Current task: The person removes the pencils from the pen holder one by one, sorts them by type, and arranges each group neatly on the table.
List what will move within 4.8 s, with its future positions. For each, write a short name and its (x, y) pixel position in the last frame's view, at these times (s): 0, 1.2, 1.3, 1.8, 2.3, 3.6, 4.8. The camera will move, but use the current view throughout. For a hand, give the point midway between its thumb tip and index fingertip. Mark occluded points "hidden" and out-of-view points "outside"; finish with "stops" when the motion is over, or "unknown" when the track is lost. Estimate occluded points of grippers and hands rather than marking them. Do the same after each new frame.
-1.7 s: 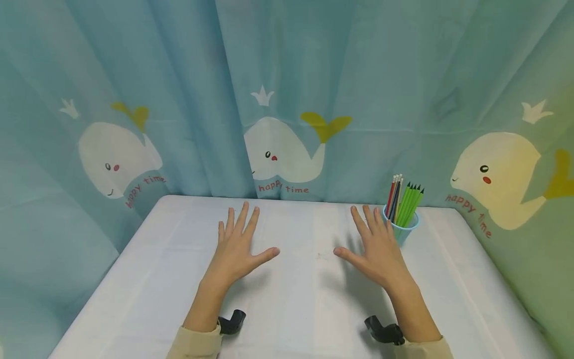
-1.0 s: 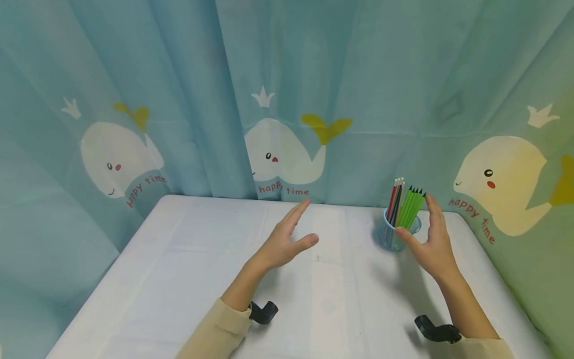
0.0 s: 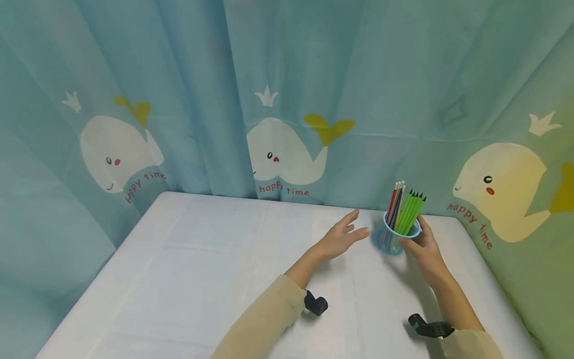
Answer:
light blue pen holder: (397, 235) (375, 241) (372, 241) (355, 244) (337, 245) (291, 255) (293, 255)
left hand: (364, 219) (369, 232) (366, 232) (348, 236) (329, 239) (286, 244) (287, 245)
right hand: (411, 224) (387, 236) (383, 237) (368, 242) (347, 241) (306, 237) (320, 223)

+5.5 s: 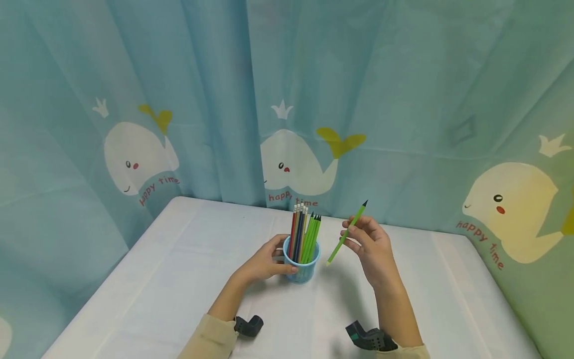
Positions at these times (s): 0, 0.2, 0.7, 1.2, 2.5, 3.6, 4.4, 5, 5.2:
green pencil: (347, 232) (346, 235) (340, 245) (338, 254) (334, 271) stops
right hand: (349, 226) (347, 227) (342, 233) (339, 238) (333, 254) (329, 240) (315, 242) stops

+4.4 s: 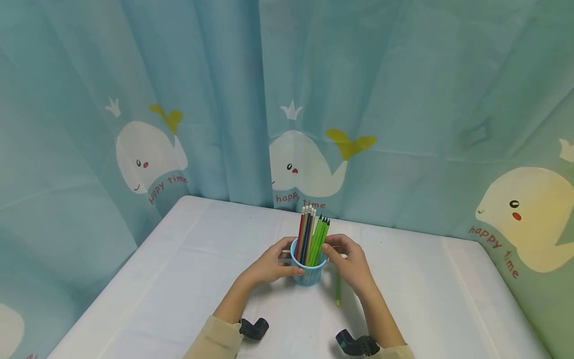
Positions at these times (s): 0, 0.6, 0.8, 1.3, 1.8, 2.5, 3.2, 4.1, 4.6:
green pencil: hidden (320, 243) (322, 245) (328, 243) (343, 234) (359, 234) (360, 247) (359, 258) (355, 265)
right hand: (323, 244) (321, 243) (323, 243) (330, 239) (344, 231) (361, 228) (361, 233) (359, 243) (354, 249)

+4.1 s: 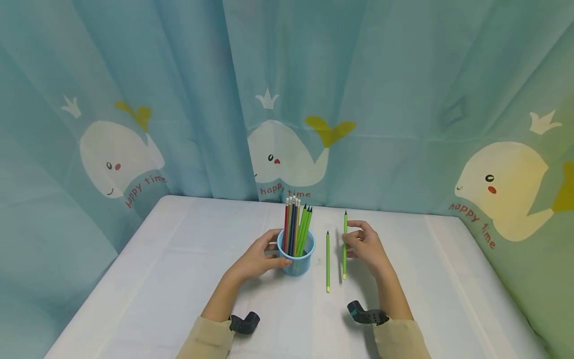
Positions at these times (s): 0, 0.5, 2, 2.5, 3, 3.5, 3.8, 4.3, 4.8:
green pencil: (345, 245) (343, 253) (331, 264) stops
green pencil: hidden hidden hidden (306, 232) (308, 233) (313, 228) (317, 224) (325, 219) (330, 227)
right hand: (345, 230) (341, 237) (326, 232) (307, 234) (308, 233) (317, 225) (324, 220) (336, 212) (337, 216)

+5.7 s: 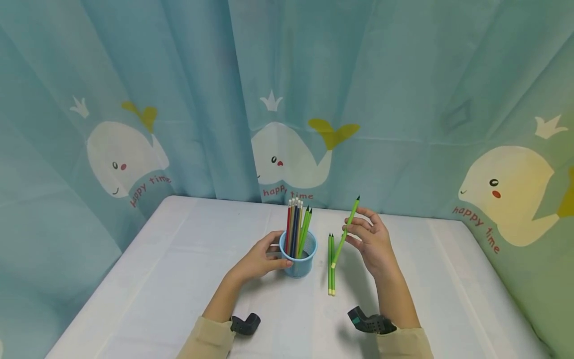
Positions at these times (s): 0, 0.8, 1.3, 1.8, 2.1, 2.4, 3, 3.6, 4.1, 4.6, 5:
green pencil: (346, 231) (345, 241) (344, 248) (343, 255) (341, 260) (340, 261) (340, 272) stops
right hand: (352, 217) (348, 228) (347, 234) (344, 240) (342, 244) (341, 245) (337, 241) (312, 235) (307, 235) (311, 231) (316, 227)

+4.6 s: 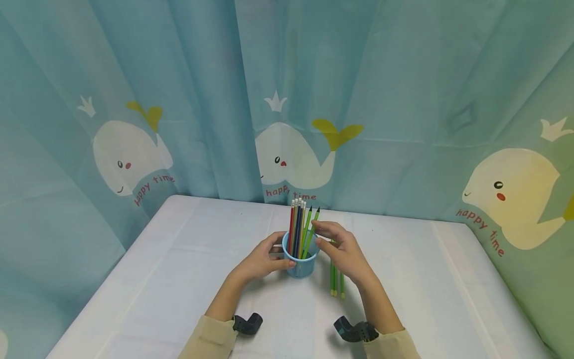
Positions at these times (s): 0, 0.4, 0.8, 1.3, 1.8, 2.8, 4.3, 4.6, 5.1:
green pencil: (311, 234) (314, 230) (320, 228) (328, 227) (336, 236) (346, 238) (353, 261) (349, 269) (349, 269)
right hand: (314, 231) (319, 227) (328, 221) (337, 217) (338, 222) (347, 222) (352, 243) (352, 245) (349, 238)

